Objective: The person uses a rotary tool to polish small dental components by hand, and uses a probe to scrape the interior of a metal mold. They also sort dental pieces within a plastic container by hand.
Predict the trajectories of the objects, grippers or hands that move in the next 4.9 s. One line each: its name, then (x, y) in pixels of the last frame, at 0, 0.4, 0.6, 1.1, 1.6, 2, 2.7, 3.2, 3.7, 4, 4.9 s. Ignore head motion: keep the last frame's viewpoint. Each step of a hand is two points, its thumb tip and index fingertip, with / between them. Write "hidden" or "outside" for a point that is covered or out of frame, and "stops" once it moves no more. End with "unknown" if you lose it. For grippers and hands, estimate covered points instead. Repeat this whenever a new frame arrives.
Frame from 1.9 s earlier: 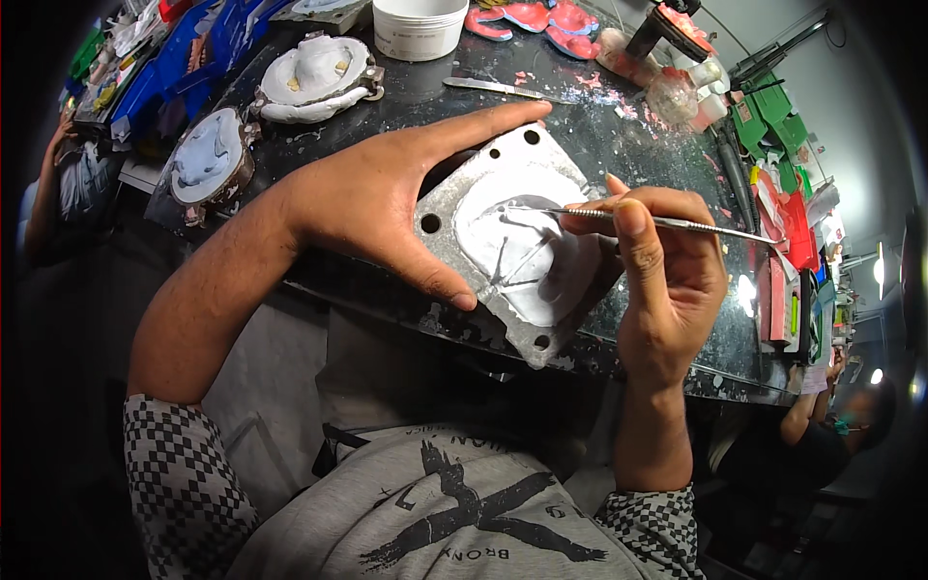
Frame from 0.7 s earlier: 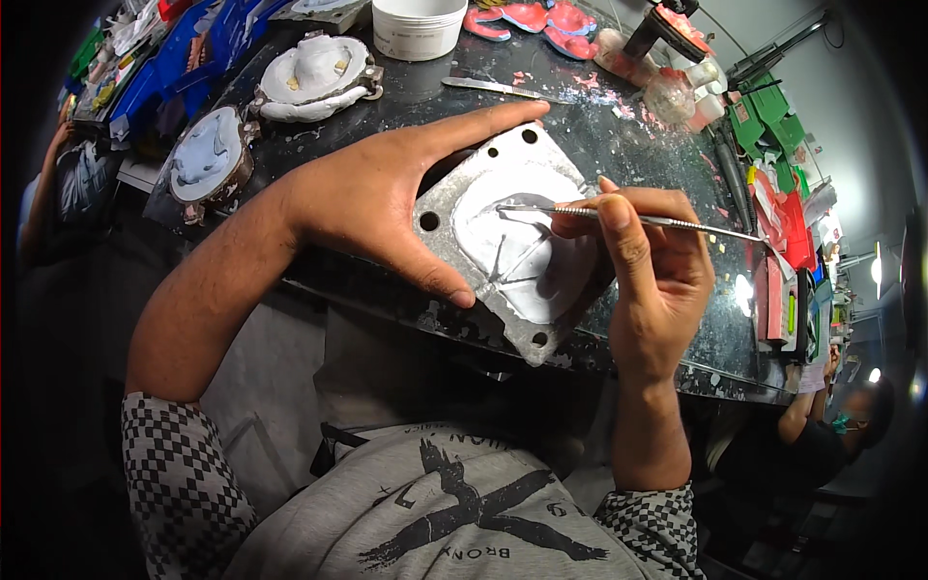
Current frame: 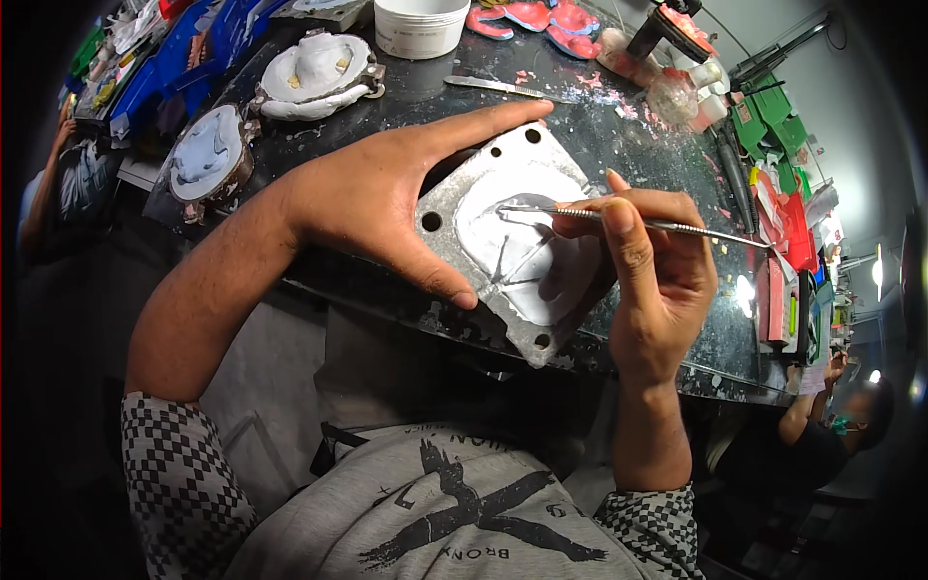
square metal mold with white plaster: hidden (518, 246) (537, 274) (552, 351) (546, 308) (553, 286) (563, 291) (516, 329) (491, 296) (483, 256) (501, 251)
thin metal probe: (638, 222) (639, 224) (747, 299) (820, 346) (731, 343) (701, 291) (751, 268) (812, 384) (793, 368) (737, 330) (667, 333)
right hand: (612, 217)/(612, 206) (654, 217)/(642, 207) (796, 312)/(778, 269) (799, 325)/(800, 293) (766, 336)/(717, 323) (643, 271)/(620, 247) (776, 249)/(715, 260) (805, 344)/(784, 308) (791, 331)/(790, 275) (769, 349)/(731, 293) (655, 333)/(659, 326)

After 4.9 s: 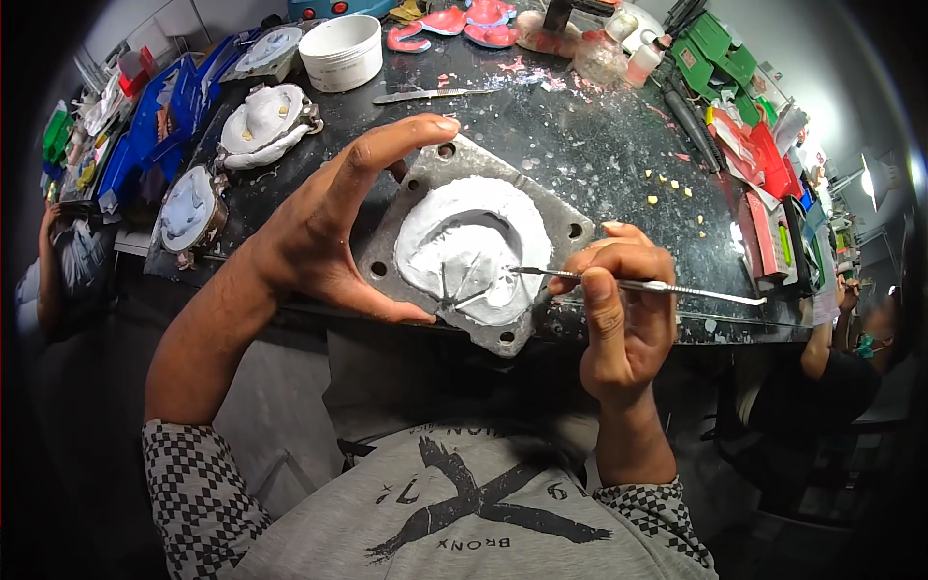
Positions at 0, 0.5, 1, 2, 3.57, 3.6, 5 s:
square metal mold with white plaster: (471, 246) (474, 251) (470, 266) (410, 201) (382, 198) (382, 198) (404, 157)
thin metal probe: (638, 286) (689, 280) (679, 286) (765, 274) (781, 266) stops
left hand: (423, 308)/(445, 127) (420, 309)/(447, 129) (415, 315)/(431, 128) (407, 281)/(408, 86) (458, 389)/(470, 371) (457, 389)/(469, 372) (468, 224)/(435, 120)
right hand: (590, 275)/(594, 267) (729, 290)/(703, 276) (706, 309)/(706, 287) (755, 282)/(766, 272) (494, 386)/(497, 373) (492, 387)/(495, 374) (787, 131)/(782, 124)

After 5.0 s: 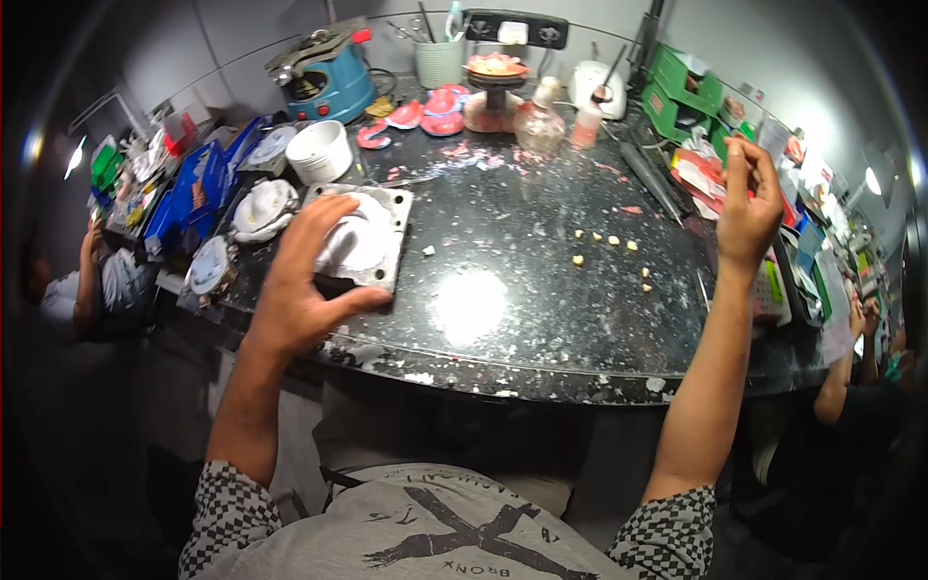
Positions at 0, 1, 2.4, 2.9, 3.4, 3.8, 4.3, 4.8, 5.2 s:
white plastic container: (319, 152) (409, 230) (477, 364) (470, 368) (460, 377) (457, 377) (455, 372) (444, 370) (459, 371)
left hand: (380, 290)/(352, 213) (357, 287)/(358, 256) (465, 423)/(455, 293) (461, 420)/(451, 297) (456, 427)/(454, 294) (454, 427)/(455, 294) (454, 428)/(456, 292) (446, 430)/(447, 298) (450, 436)/(456, 295)
right hand: (735, 148)/(730, 143) (733, 158)/(726, 153) (496, 372)/(459, 349) (481, 381)/(465, 357) (459, 355)/(447, 345) (452, 357)/(444, 344) (465, 347)/(454, 337) (449, 376)/(446, 359) (462, 357)/(455, 342)

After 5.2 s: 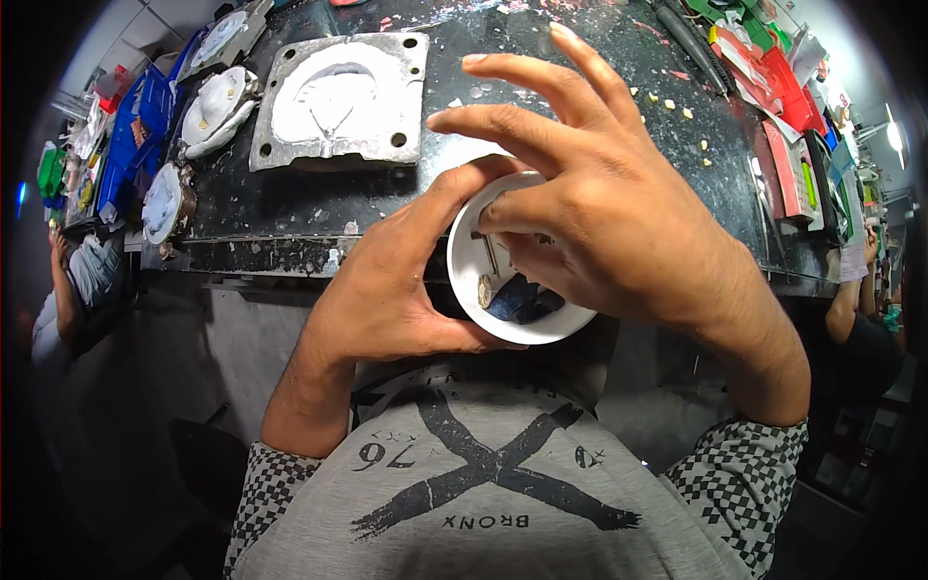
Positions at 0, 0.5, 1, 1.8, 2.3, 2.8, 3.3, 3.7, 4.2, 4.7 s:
white plastic container: (519, 264) (518, 259) (521, 248) (504, 246) (514, 199) (514, 199) (506, 171) outside (300, 1) (300, 1)
dark gray rotary handpiece: (693, 51) (693, 51) (693, 51) (693, 51) (693, 51) (693, 51) (693, 51) (693, 51) (676, 36) (661, 25)
small dark rotary bur: hidden (490, 247) hidden hidden (544, 156) (539, 157) (311, 236) (333, 264) hidden hidden
left hand: (514, 350)/(504, 160) (526, 335)/(511, 159) (538, 325)/(503, 164) (541, 323)/(506, 161) (536, 271)/(451, 106) (505, 192)/(501, 179) (316, 258)/(310, 255) (320, 287)/(314, 281) (349, 214)/(371, 226) (693, 25)/(692, 55)
right hand: (521, 244)/(513, 225) (521, 240)/(524, 222) (517, 232)/(518, 207) (526, 236)/(530, 205) (542, 198)/(548, 177) (566, 169)/(559, 157) (547, 254)/(556, 221) (339, 12)/outside (682, 30)/(697, 39) (689, 68)/(697, 46)

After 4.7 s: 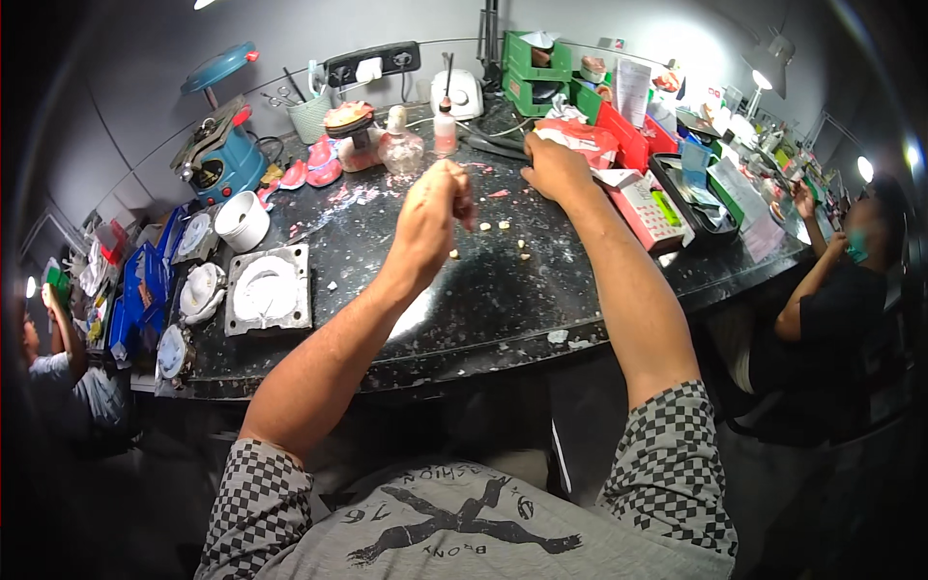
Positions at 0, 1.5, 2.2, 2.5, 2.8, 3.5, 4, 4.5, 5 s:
dark gray rotary handpiece: (505, 148) (546, 37) outside outside outside hidden hidden outside outside
left hand: (454, 168)/(463, 191) (556, 77)/(532, 73) (542, 36)/(533, 34) (539, 50)/(529, 51) (514, 33)/(500, 42) outside/(474, 7) outside/(451, 13) (490, 22)/(472, 14) (489, 27)/(469, 20)
right hand: (531, 175)/(534, 151) (534, 19)/(514, 12) outside outside outside/(499, 1) (559, 150)/(569, 161) (562, 130)/(558, 138) (589, 14)/(579, 5) outside

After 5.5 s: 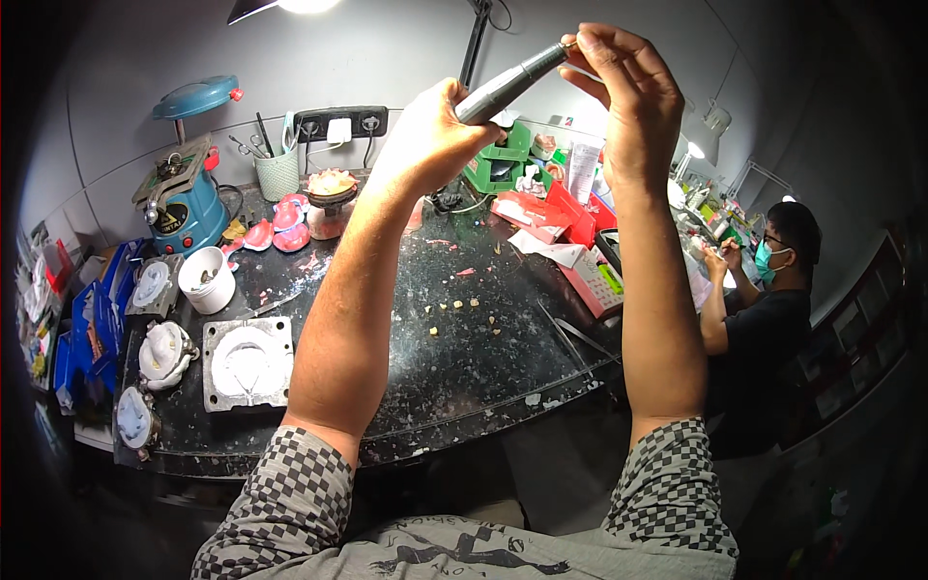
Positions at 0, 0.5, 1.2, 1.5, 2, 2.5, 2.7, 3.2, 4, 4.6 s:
dark gray rotary handpiece: (502, 90) (521, 112) (502, 67) (495, 51) (478, 83) (526, 87) (537, 28) (633, 278) (550, 246) (565, 200)
small dark rotary bur: (571, 46) hidden hidden hidden hidden hidden hidden hidden (487, 229) (505, 173)
small artificial tooth: (497, 329) (497, 329) (497, 329) (497, 329) hidden hidden hidden hidden hidden (405, 268)
left hand: (489, 127)/(464, 114) (529, 163)/(514, 154) (472, 96)/(458, 109) (496, 111)/(477, 117) (489, 129)/(474, 136) (510, 143)/(499, 141) (511, 129)/(495, 127) (619, 213)/(640, 189) (490, 333)/(490, 326) (389, 276)/(393, 265)
right hand: (591, 40)/(587, 29) (515, 65)/(526, 107) (506, 246)/(518, 246) (504, 254)/(520, 247) (445, 286)/(451, 265) (192, 243)/(184, 223) (217, 174)/(213, 144) (656, 275)/(635, 342) (501, 232)/(490, 233) (512, 175)/(519, 175)

